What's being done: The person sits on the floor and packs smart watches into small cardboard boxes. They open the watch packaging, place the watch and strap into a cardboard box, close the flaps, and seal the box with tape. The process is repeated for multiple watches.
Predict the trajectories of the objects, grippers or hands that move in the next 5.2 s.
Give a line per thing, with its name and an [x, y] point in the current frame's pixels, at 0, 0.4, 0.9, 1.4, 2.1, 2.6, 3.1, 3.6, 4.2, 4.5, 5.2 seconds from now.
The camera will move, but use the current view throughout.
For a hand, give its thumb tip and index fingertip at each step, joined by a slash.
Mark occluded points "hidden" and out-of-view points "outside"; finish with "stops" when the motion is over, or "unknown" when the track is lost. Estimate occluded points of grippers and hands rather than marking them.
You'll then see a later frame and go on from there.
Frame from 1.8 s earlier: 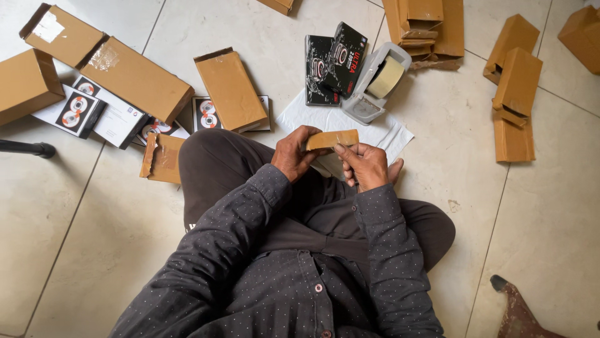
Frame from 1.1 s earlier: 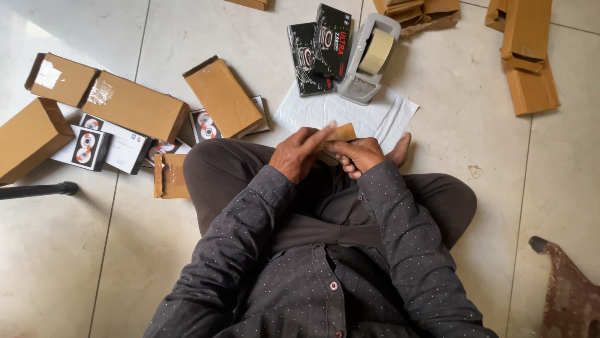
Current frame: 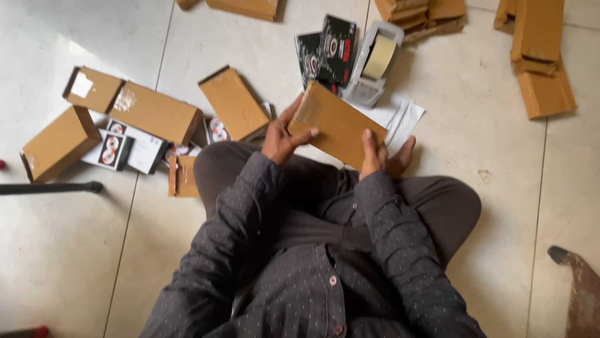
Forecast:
taped brown cardboard box: [337, 127] [340, 142] [343, 133] [338, 127] [338, 116] [338, 126] [330, 136] [326, 137] [324, 139] [325, 141] [297, 139]
left hand: [311, 131]/[303, 100] [305, 117]/[296, 118] [319, 122]/[305, 114] [328, 121]/[319, 122] [329, 117]/[320, 118] [310, 111]/[302, 104] [321, 133]/[293, 134] [304, 117]/[292, 133] [296, 122]/[290, 134] [296, 117]/[291, 124] [300, 148]/[292, 146]
right hand: [373, 139]/[404, 138] [371, 134]/[382, 134] [336, 134]/[379, 136] [349, 123]/[364, 125] [350, 119]/[359, 116] [370, 128]/[363, 129] [326, 136]/[362, 138] [335, 127]/[361, 135] [344, 127]/[357, 134] [346, 128]/[354, 132] [358, 151]/[346, 152]

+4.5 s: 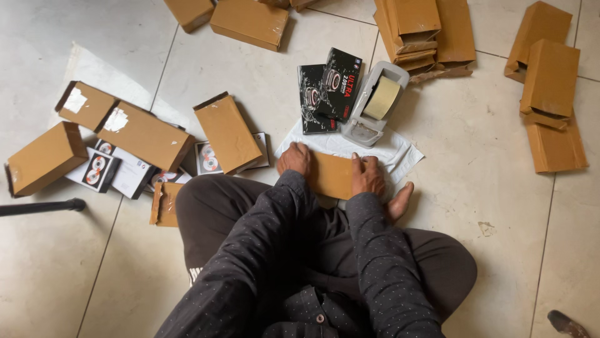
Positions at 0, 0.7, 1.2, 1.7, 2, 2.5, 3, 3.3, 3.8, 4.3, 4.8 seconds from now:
taped brown cardboard box: [333, 175] [304, 172] [222, 34] stops
brown cardboard box with open flap: [228, 132] [228, 132] [240, 133] [296, 136] [352, 182] [405, 164] [467, 138] [439, 135] [444, 138] stops
black ULTRA watch box (lid): [338, 84] [338, 84] [338, 84] [338, 84] [338, 84] [338, 84] [338, 91] [340, 87] [359, 157] [340, 172] [343, 172]
left hand: [306, 142]/[300, 148] [306, 180]/[298, 174] [253, 109]/[206, 99] [312, 168]/[267, 135] [342, 217]/[338, 167] [305, 166]/[292, 151] [317, 119]/[303, 117] [325, 108]/[315, 110] [334, 198]/[331, 187] [317, 175]/[316, 170] [325, 178]/[323, 175]
right hand: [356, 159]/[365, 163] [367, 188]/[354, 185] [347, 187]/[344, 187] [339, 181]/[336, 175] [374, 182]/[378, 173] [458, 162]/[458, 161] [472, 170]/[473, 179] [430, 161]/[436, 172] [344, 170]/[347, 161] [346, 186]/[345, 169] [356, 179]/[358, 162]

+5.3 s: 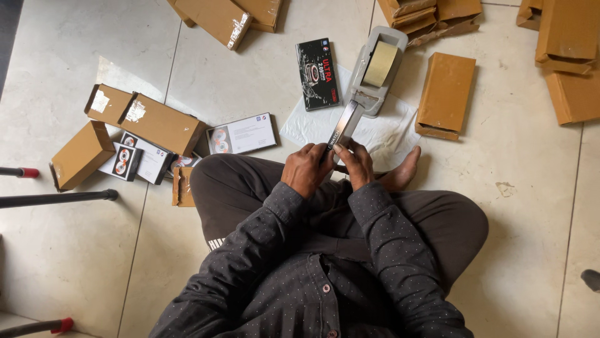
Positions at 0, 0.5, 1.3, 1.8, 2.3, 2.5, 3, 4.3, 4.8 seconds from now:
black ULTRA watch box (lid): [342, 134] [338, 136] [337, 137] [330, 130] [297, 127] [300, 125] [266, 117] stops
white watch box tray: hidden hidden hidden [347, 142] [351, 138] [343, 140] [359, 130] [287, 181] [290, 183]
smart watch body: hidden hidden hidden hidden hidden hidden [323, 126] [347, 129] [369, 133]
left hand: [331, 153]/[325, 148] [337, 156]/[328, 152] [336, 158]/[324, 156] [330, 133]/[320, 117] [294, 119]/[290, 120] [297, 120]/[288, 120] [271, 126]/[252, 109] [276, 158]/[277, 158] [279, 159]/[279, 157]
right hand: [339, 146]/[337, 140] [347, 151]/[347, 126] [343, 151]/[337, 137] [358, 143]/[347, 138] [348, 147]/[366, 128] [332, 163]/[353, 128] [364, 139]/[366, 126] [367, 124]/[352, 114] [392, 112]/[369, 121]

